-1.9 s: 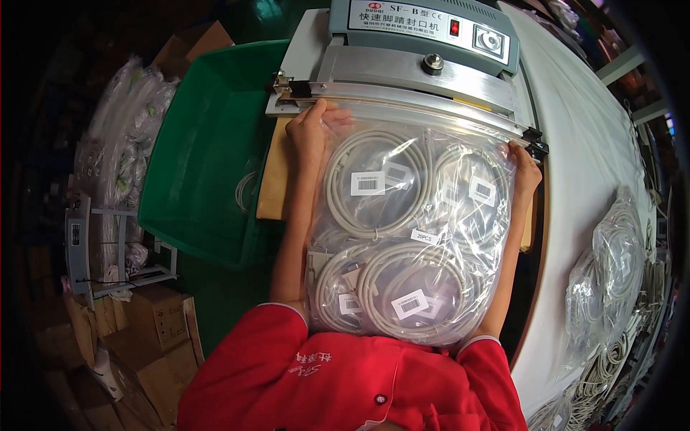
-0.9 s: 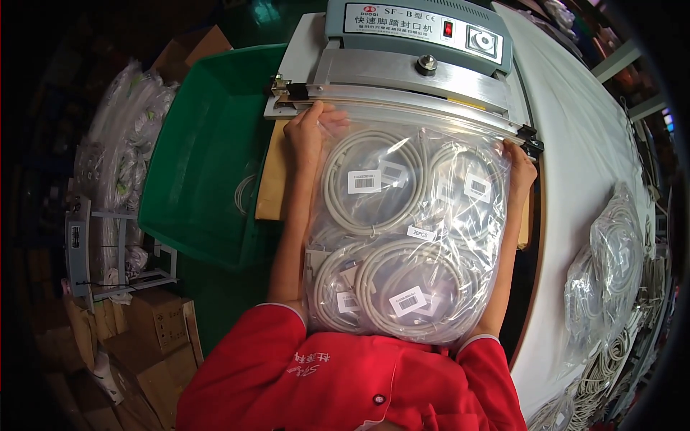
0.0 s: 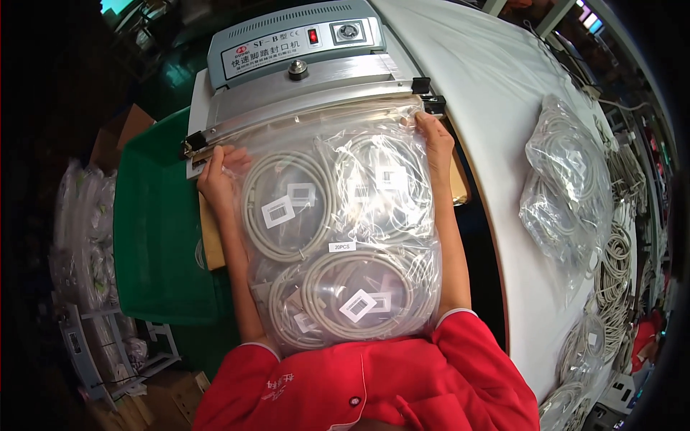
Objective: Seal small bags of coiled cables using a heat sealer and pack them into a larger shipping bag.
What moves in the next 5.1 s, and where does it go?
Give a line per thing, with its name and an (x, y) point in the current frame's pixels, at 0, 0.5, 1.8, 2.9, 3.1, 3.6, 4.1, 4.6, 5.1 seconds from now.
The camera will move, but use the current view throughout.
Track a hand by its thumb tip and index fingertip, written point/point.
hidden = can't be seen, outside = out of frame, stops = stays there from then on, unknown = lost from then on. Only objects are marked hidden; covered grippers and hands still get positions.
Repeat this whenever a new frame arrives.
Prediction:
clear bag of coiled grey cables: (340, 237) (376, 233) (583, 177) (588, 182) (588, 190) (584, 183) (580, 182) (555, 93) (478, 15)
clear bag of coiled grey cables: (566, 156) (566, 156) (566, 156) (566, 156) (566, 156) (566, 156) (531, 170) (499, 90) (465, 58)
left hand: (218, 148)/(232, 148) (230, 104)/(248, 105) (415, 196)/(424, 188) (417, 205)/(425, 195) (416, 207)/(424, 198) (531, 138)/(516, 107) (570, 138)/(532, 118) (527, 45)/(515, 55) (459, 21)/(455, 8)
right hand: (418, 116)/(411, 114) (447, 234)/(441, 214) (619, 191)/(621, 181) (621, 193)/(622, 183) (623, 198)/(623, 188) (622, 219)/(626, 213) (612, 203)/(597, 200) (602, 109)/(587, 106) (559, 114)/(569, 106)

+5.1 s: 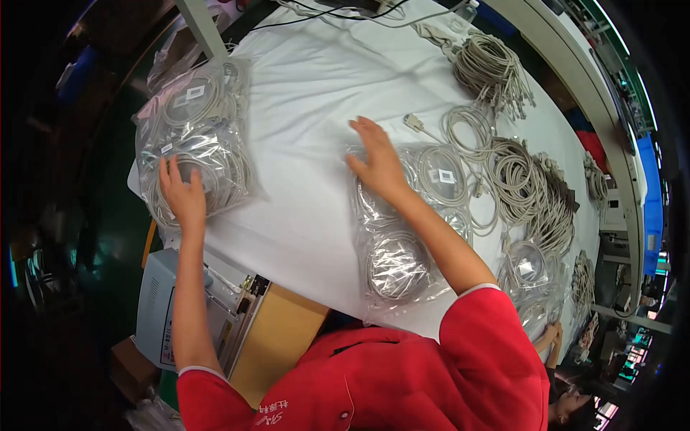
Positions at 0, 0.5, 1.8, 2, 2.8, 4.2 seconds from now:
clear bag of coiled grey cables: (194, 140) (187, 153) hidden hidden hidden hidden
clear bag of coiled grey cables: (410, 226) (402, 223) (177, 159) stops
left hand: (193, 179)/(177, 166) (367, 229)/(360, 228) (318, 358)/(318, 351) (328, 360)/(326, 351) (391, 411)/(396, 406) outside
right hand: (347, 158)/(353, 128) (453, 218)/(448, 208) (310, 202)/(303, 177) (325, 290)/(308, 275) outside outside

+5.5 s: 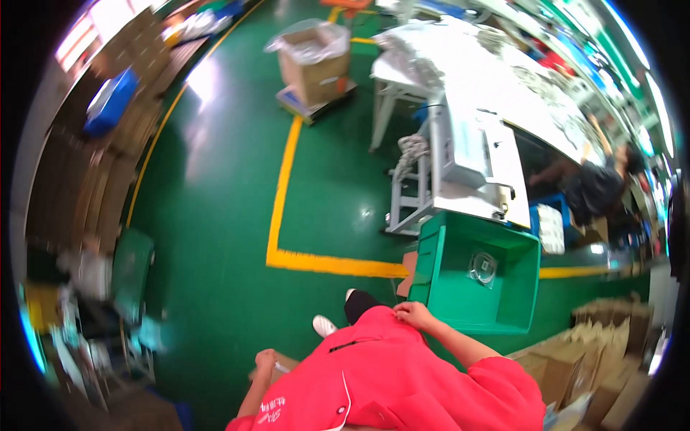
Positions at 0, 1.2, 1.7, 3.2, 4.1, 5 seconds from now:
clear bag of coiled grey cables: (427, 59) (427, 59) (427, 60) (425, 77) (330, 33) (245, 27)
left hand: (274, 351)/(276, 352) (316, 88)/(318, 92) (398, 38)/(397, 41) (400, 47)/(395, 58) (295, 25)/(297, 34) (224, 24)/(224, 29)
right hand: (397, 315)/(395, 313) (438, 106)/(438, 107) (470, 85)/(469, 89) (467, 86)/(457, 95) (373, 14)/(368, 28) (267, 5)/(266, 14)

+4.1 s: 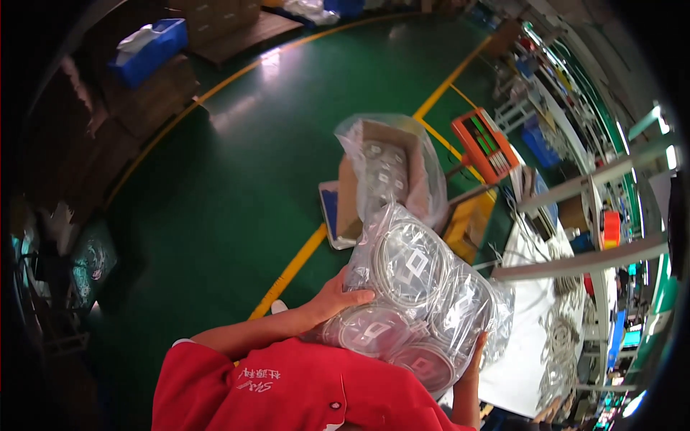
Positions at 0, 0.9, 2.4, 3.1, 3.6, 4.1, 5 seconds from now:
clear bag of coiled grey cables: (415, 307) (320, 86) (463, 92) (537, 168) (518, 220) stops
left hand: (374, 298)/(372, 268) (287, 69)/(286, 74) (474, 70)/(475, 80) (563, 151)/(556, 160) (555, 218)/(547, 229) (551, 220)/(546, 223) (557, 224)/(547, 233)
right hand: (489, 333)/(466, 319) (375, 77)/(363, 89) (476, 87)/(469, 94) (542, 147)/(537, 159) (528, 191)/(518, 200) (493, 149)/(489, 154) (532, 175)/(524, 184)

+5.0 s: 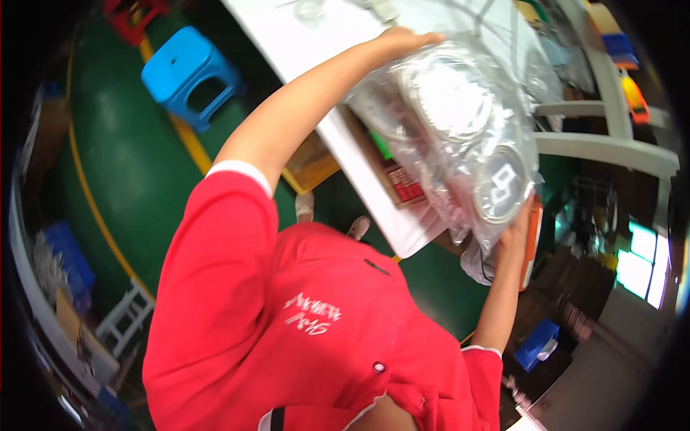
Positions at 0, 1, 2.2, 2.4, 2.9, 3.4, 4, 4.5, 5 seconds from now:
clear bag of coiled grey cables: (469, 129) (451, 195) (522, 309) (532, 280) (509, 223) (482, 228) (484, 220) (487, 216) (505, 218)
left hand: (440, 44)/(416, 47) (482, 190)/(472, 152) (532, 298)/(526, 280) (540, 277)/(528, 268) (510, 263)/(508, 253) (479, 266)/(472, 263) (480, 260)/(474, 251) (479, 260)/(472, 253) (507, 266)/(498, 258)
right hand: (530, 190)/(510, 178) (498, 267)/(482, 251) (536, 333)/(529, 325) (556, 295)/(547, 292) (548, 214)/(540, 210) (507, 192)/(499, 196) (501, 190)/(496, 196) (502, 192)/(498, 201) (518, 191)/(516, 200)

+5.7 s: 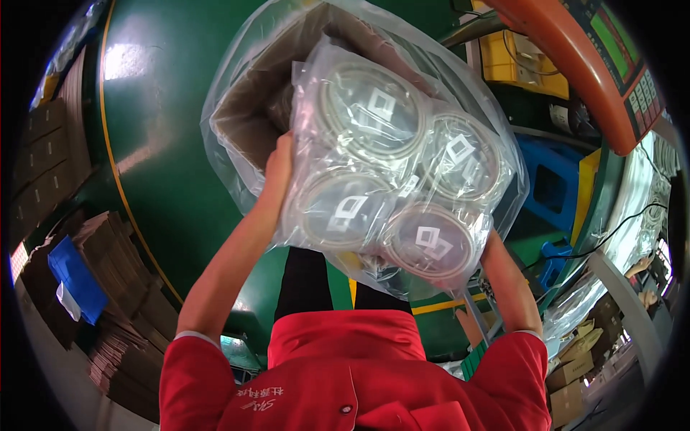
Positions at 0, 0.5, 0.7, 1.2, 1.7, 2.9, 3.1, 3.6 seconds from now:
clear bag of coiled grey cables: (394, 172) (419, 181) (387, 185) (389, 167) (381, 152) (387, 180) (400, 182) (398, 181)
left hand: (291, 140)/(315, 147) (330, 224)/(357, 210) (327, 219)/(348, 205) (347, 243)/(342, 220) (394, 233)/(411, 217) (345, 124)/(331, 130) (371, 136)/(354, 143) (376, 159)/(351, 151)
right hand: (455, 137)/(432, 136) (496, 142)/(491, 133) (456, 134)/(455, 127) (472, 152)/(470, 145) (446, 172)/(452, 149) (389, 135)/(400, 125) (407, 145)/(409, 128) (389, 136)/(382, 116)

